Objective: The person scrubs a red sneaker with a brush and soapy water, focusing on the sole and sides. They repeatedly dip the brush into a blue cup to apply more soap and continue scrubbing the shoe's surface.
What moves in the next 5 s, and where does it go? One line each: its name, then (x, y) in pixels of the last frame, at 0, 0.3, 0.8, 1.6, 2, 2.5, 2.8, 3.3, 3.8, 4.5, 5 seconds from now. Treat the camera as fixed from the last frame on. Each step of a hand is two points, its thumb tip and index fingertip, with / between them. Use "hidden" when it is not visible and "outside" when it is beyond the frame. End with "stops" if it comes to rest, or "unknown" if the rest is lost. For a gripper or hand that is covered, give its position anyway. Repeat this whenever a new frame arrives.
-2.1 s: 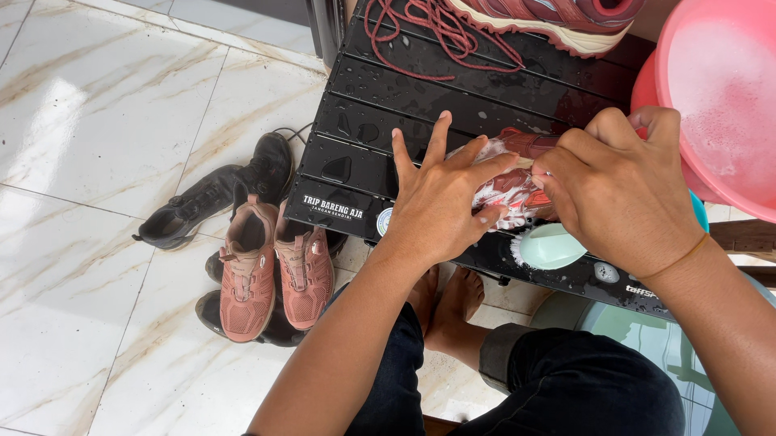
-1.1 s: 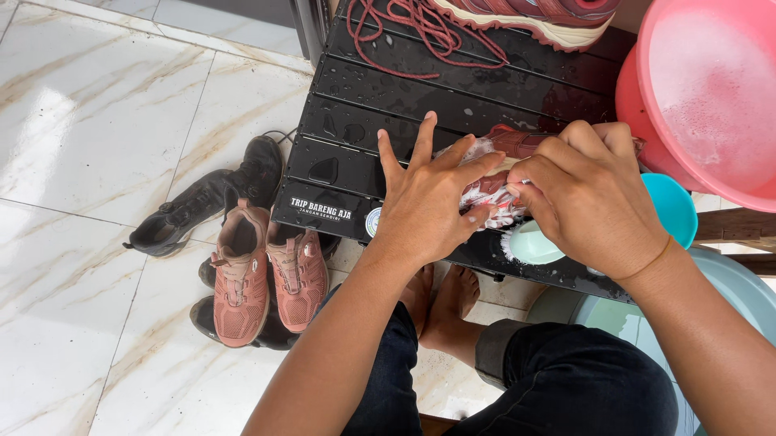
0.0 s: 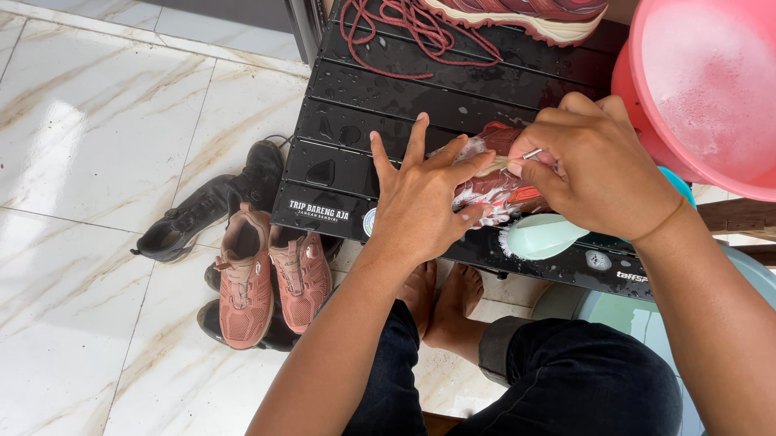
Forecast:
red sneaker with orange tread: (502, 177) (494, 179) (505, 177) (507, 176) (513, 169) (552, 170) (552, 171) (549, 173) (550, 172) (544, 155) (500, 164)
mint green scrub brush: (542, 236) (542, 236) (542, 236) (542, 236) (542, 236) (542, 236) (542, 236) (542, 236) (542, 236) (554, 205) (534, 151)
thin metal pick: (526, 156) (508, 161) (535, 181) (531, 175) (538, 176) (712, 164) (755, 233) (679, 256) hidden hidden hidden
left hand: (485, 208)/(492, 157) (484, 208)/(492, 157) (485, 205)/(490, 153) (485, 209)/(491, 157) (473, 210)/(506, 161) (480, 205)/(507, 162) (474, 202)/(506, 160) (473, 200)/(512, 157) (473, 197)/(512, 155) (465, 222)/(496, 137) (464, 224)/(488, 146)
right hand: (516, 165)/(516, 167) (514, 164)/(515, 164) (534, 193)/(540, 211) (527, 173)/(528, 178) (530, 176)/(527, 183) (692, 158)/(700, 151) (742, 224)/(742, 217) (651, 242)/(658, 249) (658, 244)/(671, 233) (511, 233)/(562, 191) (503, 187)/(515, 137)

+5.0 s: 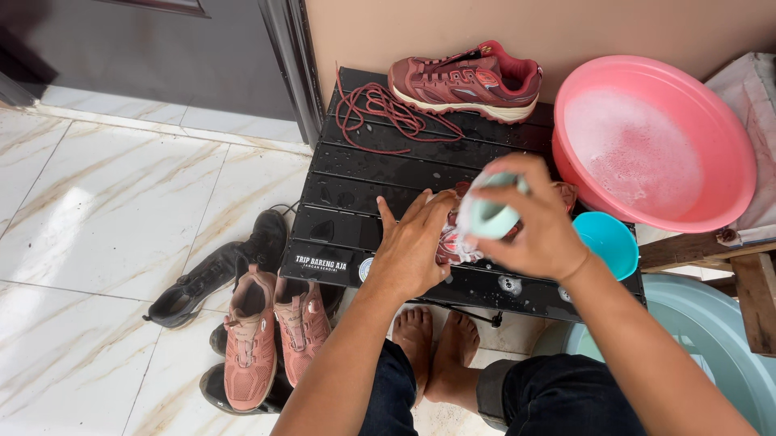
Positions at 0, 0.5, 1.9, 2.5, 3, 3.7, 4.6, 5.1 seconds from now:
red sneaker with orange tread: (467, 218) (532, 215) (538, 212) (482, 233) (503, 221) (504, 219) (496, 215) (495, 213)
mint green scrub brush: (491, 206) (470, 230) (478, 217) (498, 191) (503, 295) (523, 284) stops
blue plastic cup: (605, 246) (605, 246) (605, 246) (605, 246) (605, 246) (602, 241) (615, 388) (692, 361)
left hand: (444, 269)/(455, 204) (441, 271)/(454, 207) (441, 270)/(453, 206) (443, 270)/(458, 207) (445, 266)/(459, 200) (441, 266)/(461, 196) (443, 254)/(453, 187) (438, 257)/(451, 190)
right hand: (470, 236)/(473, 196) (443, 257)/(447, 223) (452, 245)/(457, 207) (474, 208)/(485, 173) (493, 314)/(492, 281) (579, 258)/(615, 239) (582, 399)/(625, 370) (641, 376)/(729, 347)

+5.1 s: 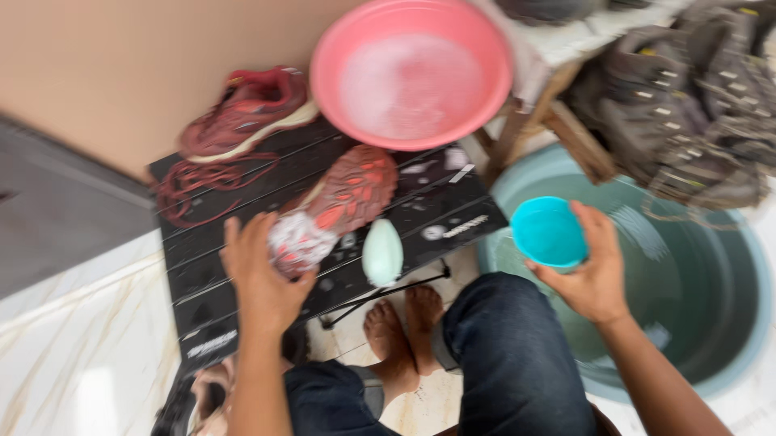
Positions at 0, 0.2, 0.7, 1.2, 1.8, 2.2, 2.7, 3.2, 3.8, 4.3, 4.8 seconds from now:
red sneaker with orange tread: (333, 208) (329, 208) (317, 226) (319, 222) (314, 230) (315, 230) (332, 208) (319, 211) (286, 195) (304, 189) (310, 191)
blue plastic cup: (549, 233) (495, 204) (303, 193) (310, 177) (292, 190) (290, 190) (459, 196) (437, 201) stops
left hand: (312, 271)/(274, 216) (315, 270)/(278, 216) (322, 266)/(283, 211) (320, 268)/(283, 210) (321, 264)/(281, 209) (321, 265)/(280, 210) (316, 269)/(279, 214) (290, 262)/(278, 213) (238, 249)/(236, 222) (253, 259)/(207, 222) (265, 254)/(192, 218)
right hand: (528, 266)/(573, 202) (488, 243)/(512, 160) (332, 229)/(304, 141) (350, 208)/(308, 127) (330, 222)/(295, 137) (333, 223)/(287, 148) (457, 228)/(485, 157) (361, 228)/(330, 168) (359, 207)/(345, 144) (366, 179)/(383, 111) (383, 169)/(390, 114)

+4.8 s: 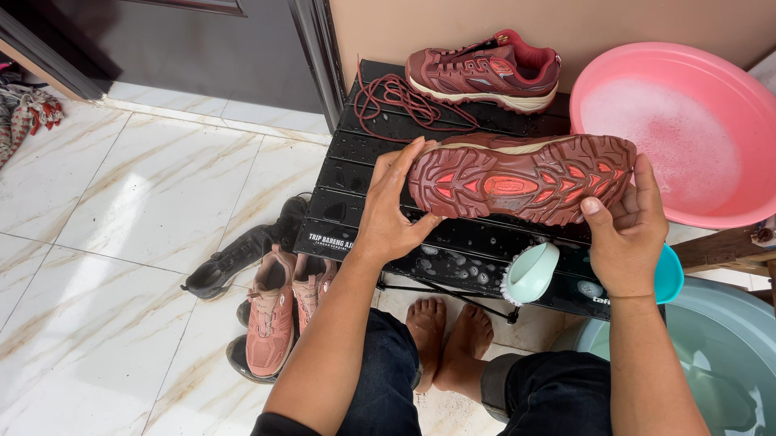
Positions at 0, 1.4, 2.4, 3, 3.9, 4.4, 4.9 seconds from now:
red sneaker with orange tread: (521, 179) (497, 202) (496, 204) (492, 208) (492, 207) (491, 199) (493, 199)
mint green scrub brush: (530, 272) (528, 271) (539, 239) (522, 215) (536, 195) stops
left hand: (449, 208)/(421, 139) (441, 240)/(458, 177) (452, 244)/(461, 185) (445, 247)/(464, 187) (450, 251)/(464, 188) (453, 250)/(465, 187) (456, 248)/(466, 189)
right hand: (590, 201)/(643, 157) (499, 288)/(531, 229) (519, 263)/(538, 194) (522, 247)/(534, 180) (507, 204)/(515, 188) (494, 206)/(523, 186) (504, 207)/(530, 181)

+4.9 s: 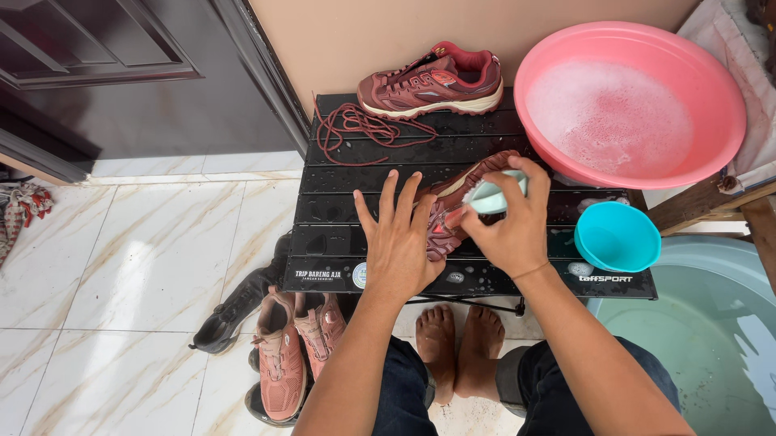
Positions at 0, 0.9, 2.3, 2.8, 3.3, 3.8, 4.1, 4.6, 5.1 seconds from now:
red sneaker with orange tread: (458, 203) (475, 196) (463, 202) (467, 200) (471, 197) (467, 204) (468, 207) (473, 210) (477, 209)
mint green scrub brush: (495, 194) (471, 218) (499, 198) (506, 195) (499, 201) (494, 206) (507, 195) (516, 196) (519, 193)
left hand: (435, 257)/(431, 199) (436, 259)/(433, 201) (440, 260)/(434, 200) (440, 260)/(436, 200) (452, 260)/(440, 197) (449, 270)/(436, 206) stops
right hand: (471, 208)/(488, 180) (449, 234)/(453, 212) (480, 204)/(490, 185) (483, 203)/(499, 182) (480, 214)/(486, 189) (468, 219)/(480, 197) (480, 204)/(497, 181) (490, 206)/(503, 186) (497, 204)/(507, 187)

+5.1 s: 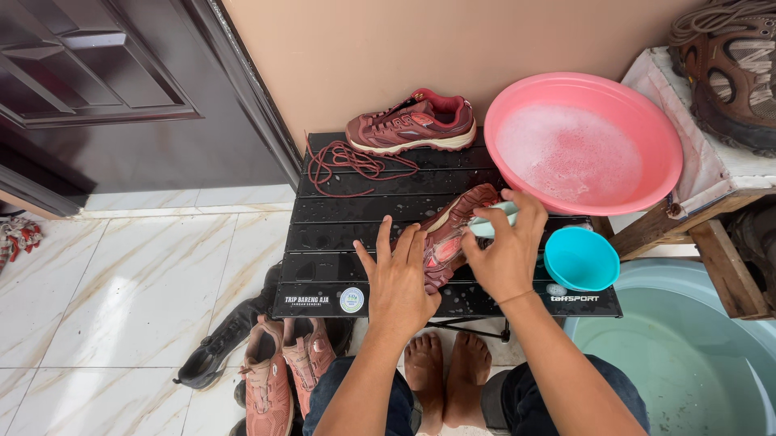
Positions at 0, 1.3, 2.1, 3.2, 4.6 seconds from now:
mint green scrub brush: (491, 220) (486, 227) (481, 232) (459, 243) (450, 255)
right hand: (472, 231)/(479, 215) (467, 236)/(476, 221) (464, 246)/(468, 226) (439, 256)/(444, 237) (433, 273)/(432, 253)

